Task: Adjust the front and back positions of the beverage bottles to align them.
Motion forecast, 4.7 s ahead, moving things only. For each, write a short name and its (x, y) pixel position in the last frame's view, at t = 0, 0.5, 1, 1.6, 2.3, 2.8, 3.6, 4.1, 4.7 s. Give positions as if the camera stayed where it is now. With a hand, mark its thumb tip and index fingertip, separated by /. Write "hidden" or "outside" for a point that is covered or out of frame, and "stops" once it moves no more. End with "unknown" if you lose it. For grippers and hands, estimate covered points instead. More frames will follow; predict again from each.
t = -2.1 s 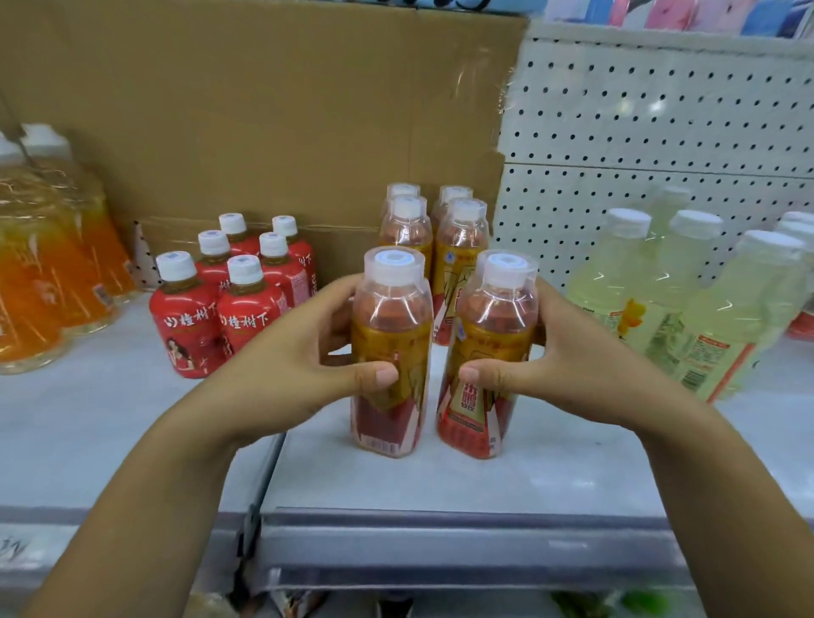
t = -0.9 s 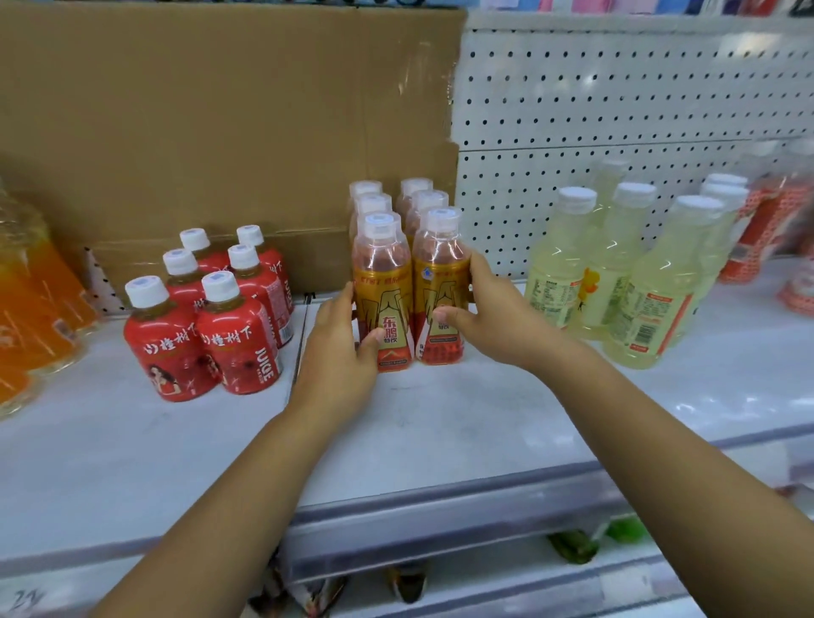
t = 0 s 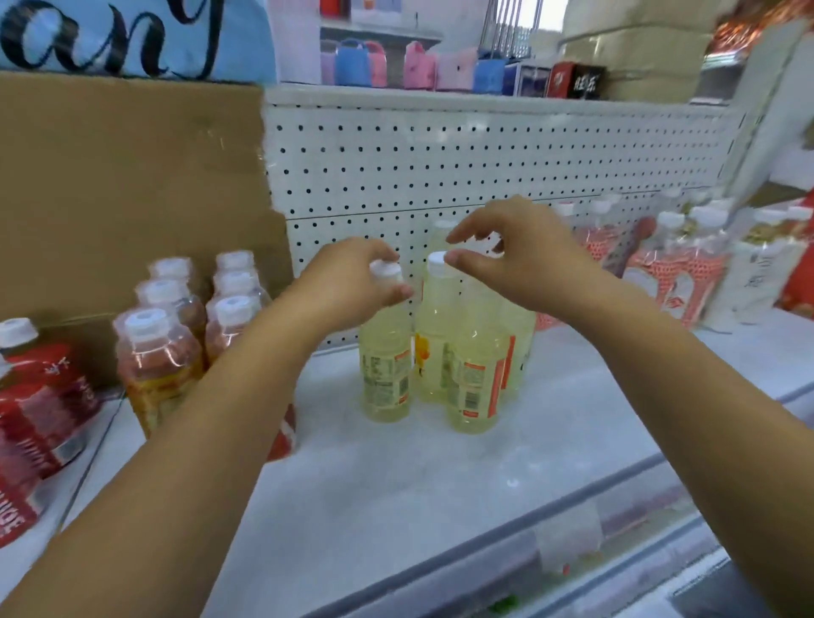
pale yellow C100 bottle: (385, 347) (381, 305) (392, 299) (389, 290) (390, 290) (383, 304) stops
pale yellow C100 bottle: (440, 240) hidden hidden (438, 270) (426, 277) (441, 240) stops
pale yellow C100 bottle: (436, 331) (446, 321) (453, 298) (460, 298) (460, 298) (460, 298) (418, 296) (410, 304) (407, 305)
pale yellow C100 bottle: (527, 282) (527, 282) (527, 282) (527, 282) (527, 282) (527, 282) (460, 294) (449, 304) (449, 302)
left hand: (414, 286)/(400, 253) (394, 254)/(380, 236) (409, 239)/(389, 223) (396, 237)/(398, 220) (401, 236)/(399, 219) (463, 227)/(458, 223) (431, 233)/(429, 228) (428, 246)/(427, 235) (429, 249)/(428, 233)
right hand: (444, 251)/(448, 239) (433, 271)/(428, 256) (445, 253)/(436, 244) (441, 236)/(449, 240) (417, 233)/(422, 229) (483, 229)/(479, 241) (452, 246)/(455, 248) (433, 252)/(432, 247) (440, 248)/(435, 244)

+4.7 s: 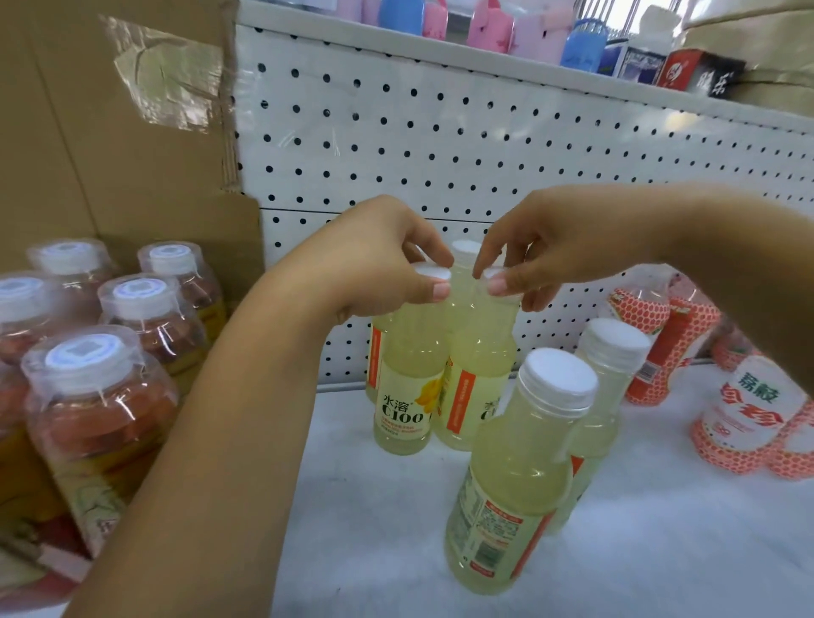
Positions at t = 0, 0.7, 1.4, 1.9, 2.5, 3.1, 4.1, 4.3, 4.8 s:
pale yellow C100 bottle: (411, 367) (411, 367) (443, 309) stops
pale yellow C100 bottle: (477, 363) (477, 362) (484, 334) stops
pale yellow C100 bottle: (514, 474) (514, 474) (517, 484) (450, 436) (442, 432) (427, 418) (459, 419) stops
pale yellow C100 bottle: (589, 420) (589, 420) (600, 443) (533, 429) (507, 409) (511, 411) (500, 409) (492, 397) (492, 397)
left hand: (460, 288)/(463, 262) (444, 291)/(465, 266) (644, 421)/(627, 374) (508, 374)/(539, 347) (490, 388)/(511, 327) (455, 340)/(474, 320) (474, 392)/(423, 310) (559, 410)/(520, 343) (750, 285)/(694, 242)
right hand: (478, 289)/(472, 278) (467, 290)/(481, 284) (622, 364)/(577, 317) (534, 344)/(544, 306) (484, 503)/(509, 441) (476, 496)/(498, 438) (524, 482)/(523, 403) (651, 460)/(623, 386) outside/(807, 251)

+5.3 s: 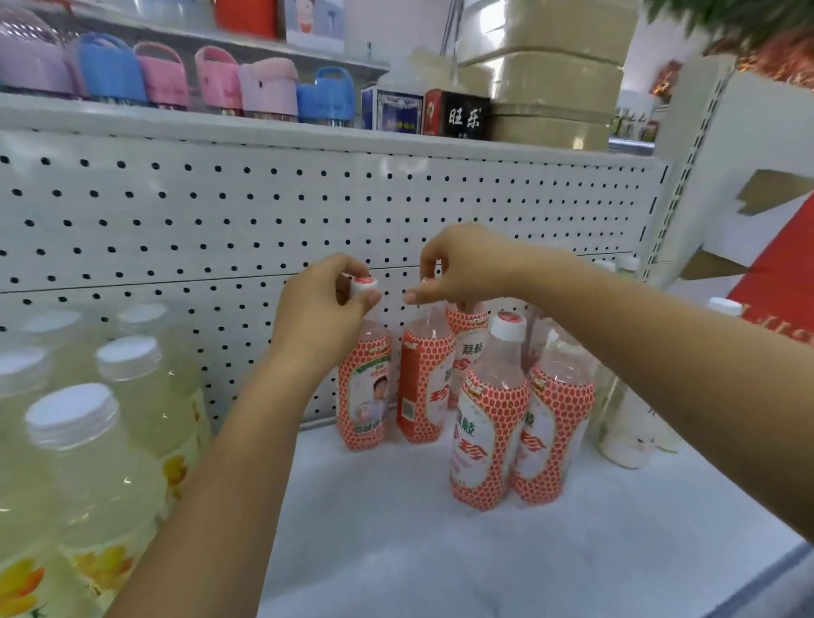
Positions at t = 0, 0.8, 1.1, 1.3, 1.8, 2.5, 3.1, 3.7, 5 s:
red-patterned lychee soda bottle: (364, 372) (361, 367) (363, 366) (365, 367) (354, 357) (347, 359) (336, 396) stops
red-patterned lychee soda bottle: (425, 366) (417, 367) (417, 364) (415, 365) (395, 350) (403, 341) stops
red-patterned lychee soda bottle: (467, 338) (467, 338) (467, 338) (467, 338) (467, 338) (460, 351) (383, 389) (377, 394) (374, 397)
red-patterned lychee soda bottle: (488, 418) (488, 418) (488, 418) (488, 418) (488, 418) (488, 418) (488, 418) (480, 417) (440, 380)
left hand: (374, 284)/(369, 272) (368, 298)/(376, 266) (383, 299)/(377, 265) (384, 315)/(381, 275) (370, 315)/(362, 292) (366, 310)/(357, 271) (390, 344)/(371, 311) (391, 349)/(396, 333) (419, 319)/(416, 295)
right hand: (402, 299)/(430, 287) (409, 300)/(428, 289) (423, 292)/(408, 281) (411, 293)/(421, 288) (406, 291)/(397, 272) (461, 288)/(465, 279) (390, 314)/(388, 296) (481, 349)/(485, 334) (541, 350)/(555, 336)

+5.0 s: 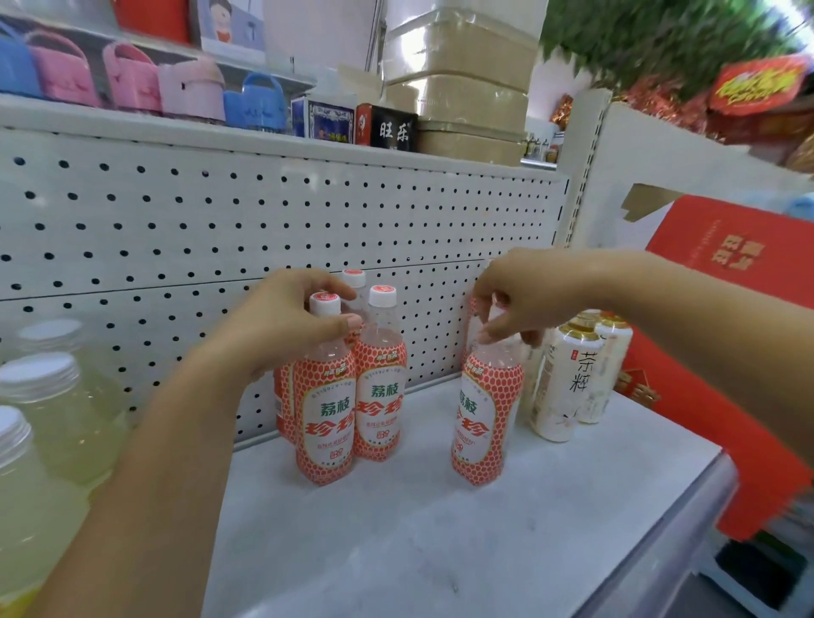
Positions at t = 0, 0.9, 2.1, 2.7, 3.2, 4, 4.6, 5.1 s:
red-patterned lychee soda bottle: (324, 398) (313, 392) (312, 417) (312, 417) (312, 417) (312, 417) hidden hidden
red-patterned lychee soda bottle: (486, 401) (355, 435) (356, 437) (356, 437) (356, 437) (353, 435) hidden hidden
red-patterned lychee soda bottle: (470, 305) (470, 305) (457, 333) (435, 403) (432, 408) (410, 409) (407, 397) (407, 397)
white-label tea bottle: hidden (496, 374) (496, 374) (496, 374) (496, 374) (496, 374) (509, 364) (477, 358)
white-label tea bottle: hidden hidden hidden hidden hidden hidden (554, 275) (582, 285)
left hand: (365, 317)/(360, 294) (312, 243)/(359, 286) (373, 279)/(397, 303) (374, 278)/(397, 302) (375, 278)/(396, 302) (367, 288)/(393, 281) (553, 305)/(530, 276) (515, 286)/(496, 276)
right hand: (478, 338)/(489, 325) (354, 367)/(330, 337) (439, 294)/(439, 279) (433, 328)/(423, 317) (422, 330)/(436, 318) (410, 343)/(396, 307) (566, 292)/(559, 283) (564, 265)/(558, 268)

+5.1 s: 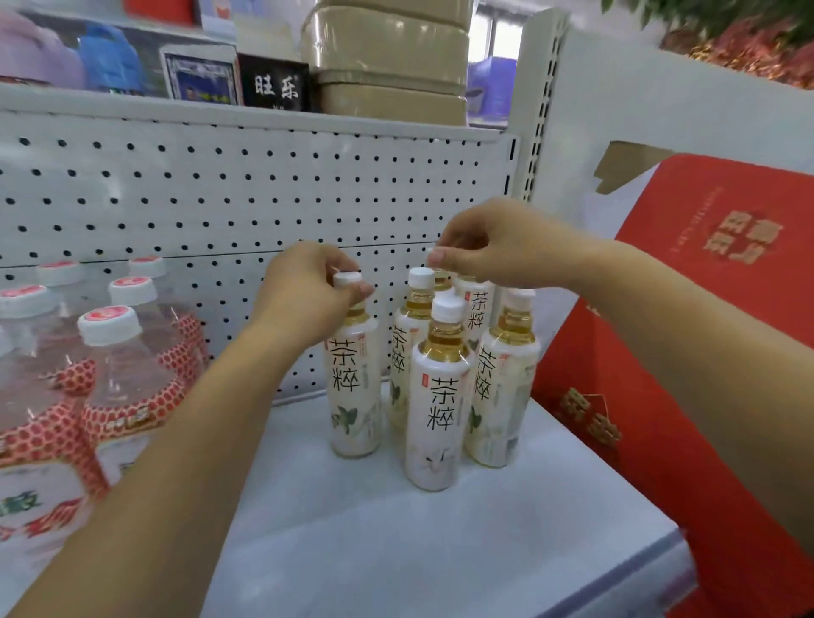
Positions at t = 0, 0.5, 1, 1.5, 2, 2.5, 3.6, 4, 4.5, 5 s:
white-label tea bottle: (352, 370) (355, 330) (377, 317) (381, 335) stops
white-label tea bottle: (441, 283) (441, 286) (413, 277) (434, 272) stops
white-label tea bottle: (407, 357) (407, 357) (407, 357) (407, 357) (401, 350) (402, 349) (406, 383) stops
white-label tea bottle: (476, 310) (476, 310) (476, 310) (476, 310) (473, 309) (456, 309) (463, 306) stops
white-label tea bottle: (439, 398) (439, 398) (439, 398) (439, 398) (439, 398) (439, 398) (436, 400) (437, 394) (426, 373) (424, 367)
white-label tea bottle: (501, 385) (501, 385) (501, 385) (501, 385) (501, 385) (501, 385) (500, 383) (487, 378) (480, 366) (473, 359)
left hand: (372, 281)/(358, 268) (365, 255)/(357, 250) (380, 257)/(381, 255) (409, 230)/(410, 236) (424, 271)/(424, 263) (435, 269)/(414, 268) (494, 336)/(478, 319) (495, 319)/(447, 322) (465, 422)/(429, 369) (443, 414)/(399, 364)
right hand: (427, 254)/(437, 258) (427, 255)/(421, 246) (418, 262)/(416, 253) (454, 234)/(452, 231) (464, 267)/(464, 260) (446, 277)/(447, 270) (513, 321)/(524, 287) (487, 382)/(507, 351) (491, 393)/(503, 348) (480, 387)/(494, 335)

